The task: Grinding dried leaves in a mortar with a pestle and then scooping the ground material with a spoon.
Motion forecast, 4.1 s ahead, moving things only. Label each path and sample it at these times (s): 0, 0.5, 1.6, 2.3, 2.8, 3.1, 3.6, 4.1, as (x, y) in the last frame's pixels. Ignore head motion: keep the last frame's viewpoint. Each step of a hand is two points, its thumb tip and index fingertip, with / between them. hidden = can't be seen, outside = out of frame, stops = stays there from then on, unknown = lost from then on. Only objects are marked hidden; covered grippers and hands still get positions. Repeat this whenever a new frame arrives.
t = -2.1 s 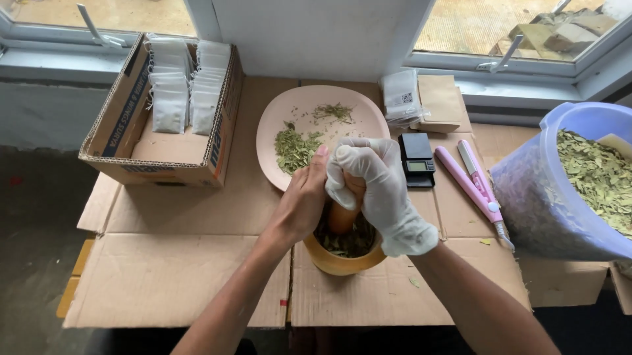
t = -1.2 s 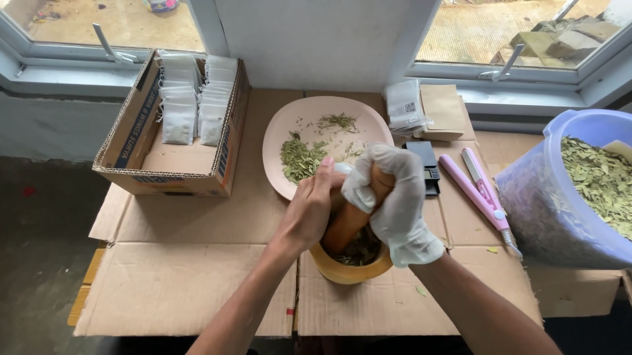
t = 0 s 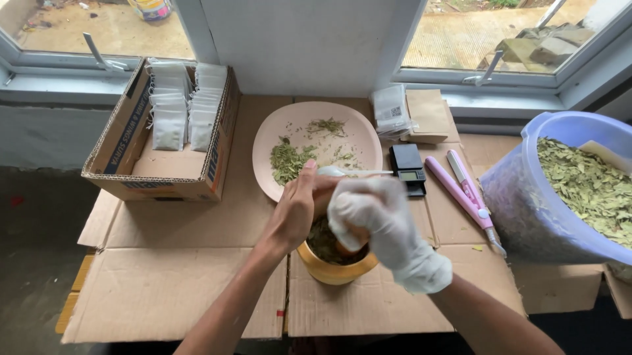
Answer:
wooden pestle: (355, 232) (354, 218) (355, 218) (348, 222) (349, 222) (355, 228) (347, 226) (357, 212)
right hand: (331, 206)/(339, 235) (355, 181)/(344, 210) (334, 179)/(336, 213) (335, 183)/(336, 212) (348, 173)/(342, 205) (367, 177)/(357, 207) (349, 178)/(337, 203) (381, 151)/(372, 193)

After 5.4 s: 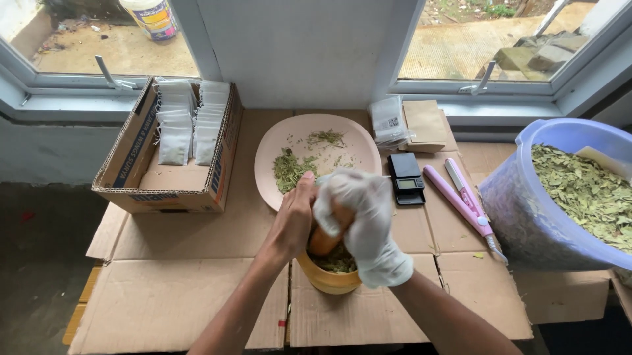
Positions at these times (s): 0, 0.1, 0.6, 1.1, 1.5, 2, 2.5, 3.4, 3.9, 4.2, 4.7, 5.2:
wooden pestle: (332, 227) (324, 224) (338, 229) (344, 223) (338, 234) (354, 232) (323, 221) (352, 212) (329, 220) (337, 252) (343, 217) (344, 242)
left hand: (313, 174)/(342, 211) (314, 174)/(343, 209) (305, 176)/(349, 193) (302, 180)/(345, 191) (304, 176)/(354, 194) (304, 178)/(354, 195) (280, 198)/(306, 201) (306, 167)/(348, 185) (307, 193)/(326, 207) (305, 170)/(343, 189) (309, 178)/(336, 209) (304, 171)/(344, 190)
right hand: (317, 185)/(327, 224) (283, 202)/(302, 231) (350, 179)/(350, 213) (359, 169)/(348, 197) (305, 220)/(315, 246) (368, 190)/(373, 213) (318, 168)/(313, 198) (376, 149)/(368, 166) (290, 207)/(312, 223) (309, 265)/(329, 279) (328, 164)/(336, 183) (334, 228)/(337, 261)

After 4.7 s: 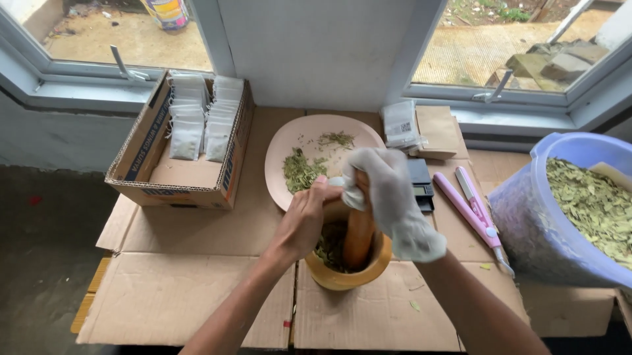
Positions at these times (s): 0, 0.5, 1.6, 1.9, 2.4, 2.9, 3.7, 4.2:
wooden pestle: (360, 223) (364, 251) (343, 257) (350, 230) (355, 238) (356, 224) (381, 222) (349, 237)
left hand: (326, 181)/(351, 213) (322, 173)/(359, 194) (319, 180)/(362, 193) (321, 186)/(340, 186) (322, 177)/(363, 193) (328, 176)/(364, 195) (318, 179)/(362, 194) (320, 176)/(362, 190)
right hand: (348, 169)/(355, 189) (356, 237)/(355, 268) (300, 249)/(308, 267) (321, 192)/(327, 218) (372, 211)/(353, 238) (330, 192)/(333, 216) (418, 192)/(400, 219) (352, 197)/(351, 227)

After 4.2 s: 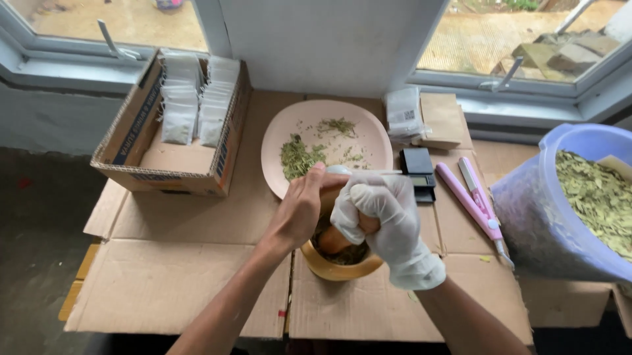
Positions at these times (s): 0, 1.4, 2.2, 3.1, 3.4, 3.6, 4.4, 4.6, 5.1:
wooden pestle: (346, 232) (355, 219) (356, 210) (350, 206) (367, 221) (361, 217) (350, 219) (334, 218) (352, 233)
left hand: (315, 166)/(359, 181) (318, 175)/(348, 193) (312, 172)/(358, 182) (321, 164)/(363, 186) (313, 167)/(357, 181) (317, 169)/(360, 182) (317, 174)/(351, 188) (327, 188)/(338, 195) (315, 170)/(364, 184)
right hand: (349, 190)/(348, 221) (326, 198)/(335, 230) (385, 162)/(371, 191) (358, 158)/(359, 179) (381, 172)/(384, 191) (362, 161)/(359, 176) (316, 210)/(326, 234) (300, 203)/(307, 225) (357, 191)/(353, 221)

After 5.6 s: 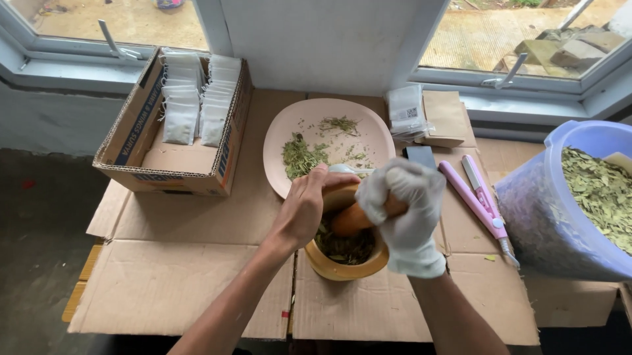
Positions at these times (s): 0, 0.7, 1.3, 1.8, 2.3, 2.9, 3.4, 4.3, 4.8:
wooden pestle: (365, 213) (359, 210) (366, 210) (361, 221) (360, 238) (367, 216) (363, 223) (366, 212) (357, 220)
right hand: (375, 167)/(370, 207) (381, 151)/(379, 175) (387, 144)/(377, 172) (329, 200)/(327, 223) (338, 222)/(344, 254) (359, 179)/(353, 219) (349, 185)/(353, 208) (354, 171)/(356, 202) (361, 168)/(368, 198)

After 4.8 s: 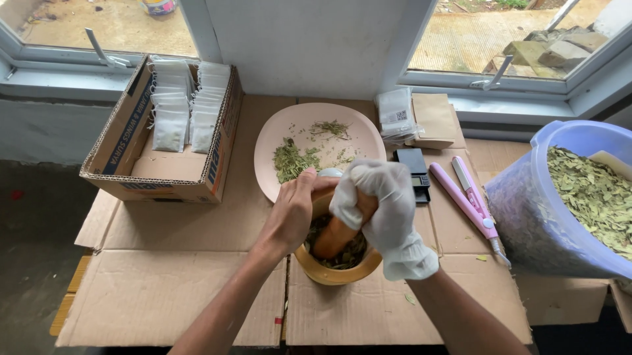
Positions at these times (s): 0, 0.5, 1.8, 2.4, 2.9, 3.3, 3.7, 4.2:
wooden pestle: (344, 225) (343, 226) (351, 224) (350, 217) (352, 221) (351, 213) (367, 207) (362, 223)
left hand: (313, 171)/(356, 183) (309, 181)/(335, 184) (316, 170)/(357, 190) (310, 170)/(353, 181) (314, 173)/(350, 194) (311, 169)/(357, 183) (307, 172)/(353, 188) (308, 172)/(351, 183)
right hand: (347, 173)/(355, 203) (301, 204)/(311, 234) (329, 182)/(345, 217) (354, 165)/(351, 185) (328, 185)/(338, 216) (365, 161)/(363, 177) (401, 149)/(385, 187) (365, 179)/(365, 212)

